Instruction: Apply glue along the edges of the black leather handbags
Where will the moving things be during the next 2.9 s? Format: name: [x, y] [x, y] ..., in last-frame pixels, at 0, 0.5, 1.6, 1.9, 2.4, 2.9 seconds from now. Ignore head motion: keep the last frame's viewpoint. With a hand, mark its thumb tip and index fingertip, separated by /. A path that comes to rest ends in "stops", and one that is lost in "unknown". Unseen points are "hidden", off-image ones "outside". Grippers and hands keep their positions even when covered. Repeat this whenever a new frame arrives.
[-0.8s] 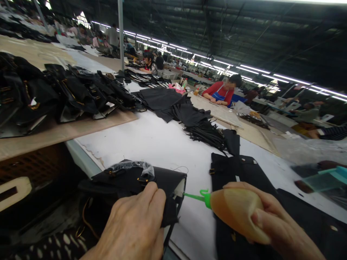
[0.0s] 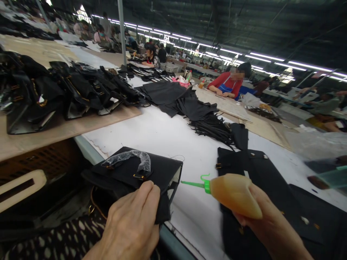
yellow glue bottle with green nozzle: [233, 194] [224, 194] [225, 210] [224, 217] [225, 230] [228, 228]
right hand: [245, 184]/[232, 190] [234, 183]/[221, 185] [235, 201]/[219, 194] [236, 209]/[218, 198] [238, 218]/[218, 205] [242, 221]/[220, 205]

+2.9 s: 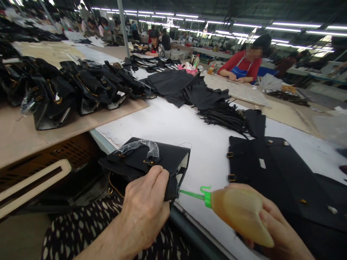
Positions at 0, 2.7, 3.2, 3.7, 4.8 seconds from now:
yellow glue bottle with green nozzle: [239, 212] hidden hidden [249, 143] [190, 130]
black leather handbag with plastic-wrapped handle: [147, 169] [137, 170] [130, 163] [150, 156] [141, 157]
left hand: [155, 192]/[170, 173] [156, 153]/[159, 158] [137, 157]/[148, 157] [161, 185]/[156, 184] [148, 142]/[145, 139]

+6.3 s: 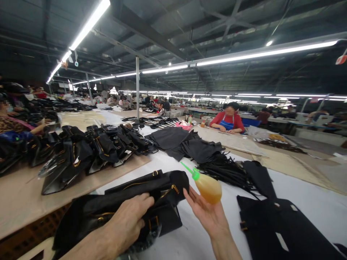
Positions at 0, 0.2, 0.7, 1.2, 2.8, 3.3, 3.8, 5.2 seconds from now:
yellow glue bottle with green nozzle: [208, 187] [206, 185] [215, 191] [201, 206] hidden [191, 208] [175, 202] [169, 208]
black leather handbag with plastic-wrapped handle: [127, 209] [130, 205] [135, 209] [133, 222] [113, 227] [109, 242] [105, 242] [103, 244]
left hand: [136, 223]/[151, 213] [137, 220]/[152, 211] [150, 227]/[160, 192] [170, 212]/[166, 197] [134, 194]/[139, 185] [128, 202]/[132, 200] [114, 209]/[118, 226] [119, 208]/[121, 226]
right hand: [206, 185]/[202, 181] [205, 182]/[203, 179] [212, 189]/[210, 183] [198, 207]/[185, 198] unknown

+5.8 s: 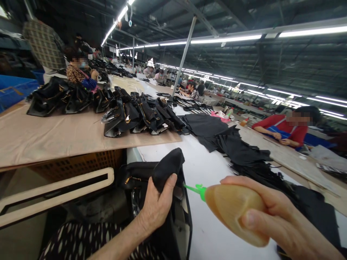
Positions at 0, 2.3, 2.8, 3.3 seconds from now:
yellow glue bottle with green nozzle: [235, 211] hidden hidden outside
black leather handbag with plastic-wrapped handle: [156, 201] [155, 200] [156, 197] [161, 184]
left hand: [175, 175]/[176, 190] [177, 176]/[179, 188] [180, 182]/[177, 177] [181, 177]/[182, 171]

